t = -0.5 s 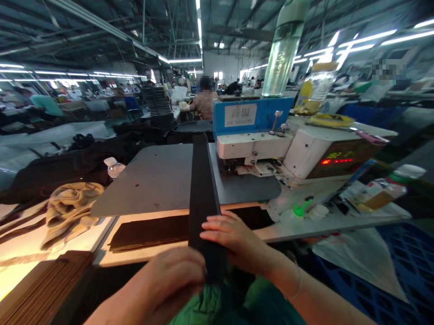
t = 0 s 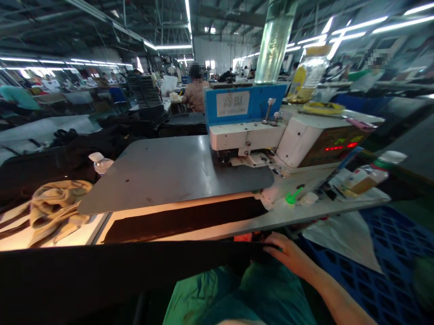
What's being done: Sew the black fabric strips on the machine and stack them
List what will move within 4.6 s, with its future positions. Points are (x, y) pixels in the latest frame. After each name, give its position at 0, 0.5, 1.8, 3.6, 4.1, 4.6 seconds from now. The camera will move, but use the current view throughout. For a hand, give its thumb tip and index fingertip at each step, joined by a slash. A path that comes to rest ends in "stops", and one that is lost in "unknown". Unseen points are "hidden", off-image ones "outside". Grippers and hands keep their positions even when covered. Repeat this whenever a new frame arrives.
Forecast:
black fabric strip: (129, 269) (191, 242) (235, 264) (191, 214) stops
right hand: (266, 248)/(264, 251) (261, 225)/(255, 221) (233, 238)/(227, 238) unknown

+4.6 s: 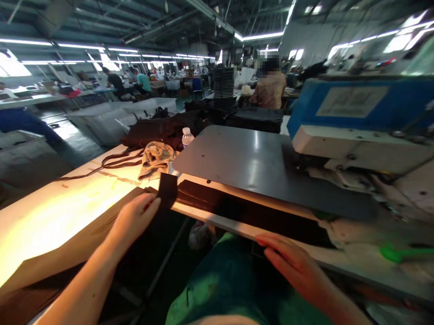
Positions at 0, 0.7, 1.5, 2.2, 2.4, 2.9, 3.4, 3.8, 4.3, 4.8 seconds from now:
black fabric strip: (88, 248) (336, 185) (308, 224) (309, 224) (309, 224) (309, 219) (310, 214) (309, 209) (307, 203) (303, 196)
left hand: (162, 203)/(160, 205) (327, 245)/(382, 229) (286, 178)/(286, 172) (285, 174)/(285, 169) (285, 174)/(285, 168) (289, 176)/(286, 168) stops
right hand: (268, 254)/(255, 240) (365, 171)/(342, 156) (301, 173)/(301, 169) (303, 170)/(295, 169) stops

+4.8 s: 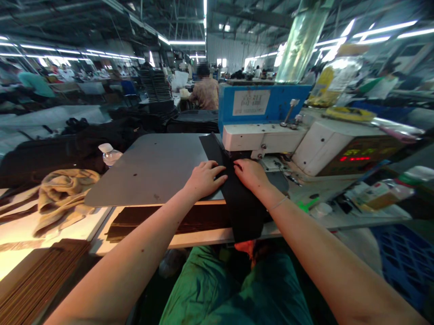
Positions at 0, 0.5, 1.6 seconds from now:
black fabric strip: (236, 193) (234, 188) (224, 167)

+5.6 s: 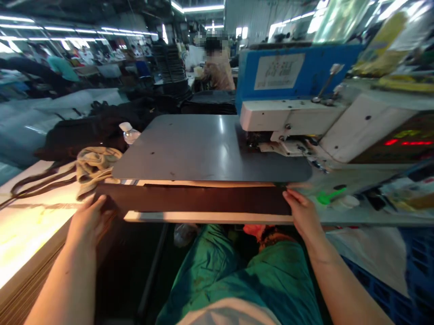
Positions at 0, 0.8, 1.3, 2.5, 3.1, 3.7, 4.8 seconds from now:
black fabric strip: (198, 199) (212, 194) stops
black fabric strip: (27, 280) outside (29, 315) (260, 202) (261, 201) (261, 198) (256, 186)
left hand: (112, 191)/(114, 185) (61, 238)/(58, 245) (163, 234)/(168, 222) (239, 164)/(240, 159) (239, 162)/(242, 157) (238, 157)/(240, 152) (240, 157)/(241, 150)
right hand: (283, 192)/(282, 189) (266, 210)/(263, 204) (196, 257)/(187, 224) (255, 155)/(252, 152) (255, 151)/(250, 152) (253, 148)/(249, 145) (252, 147)/(250, 146)

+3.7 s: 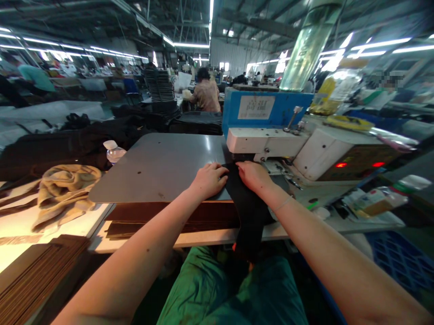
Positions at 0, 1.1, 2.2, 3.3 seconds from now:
black fabric strip: (250, 217) (244, 204) (237, 190) (232, 178)

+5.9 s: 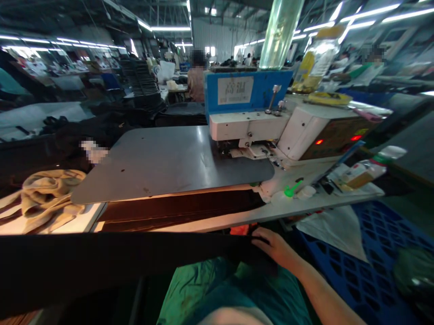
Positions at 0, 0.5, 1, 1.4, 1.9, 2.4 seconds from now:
black fabric strip: (129, 262) (144, 241) (184, 236) (222, 251) (216, 260) (218, 262)
right hand: (253, 241)/(252, 243) (258, 224)/(259, 222) (251, 221)/(248, 209) (230, 238)/(221, 223) (224, 234)/(217, 226) (227, 237)/(220, 238)

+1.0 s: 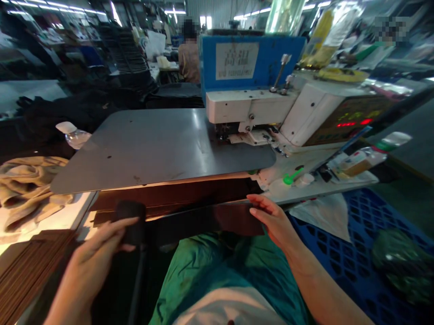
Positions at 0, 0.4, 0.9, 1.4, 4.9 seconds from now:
black fabric strip: (180, 226) (220, 242) (213, 251) (216, 253) (164, 196)
right hand: (250, 210)/(246, 197) (228, 228)/(219, 213) (222, 223)/(215, 215) (225, 226)/(218, 227) (260, 243)/(243, 256)

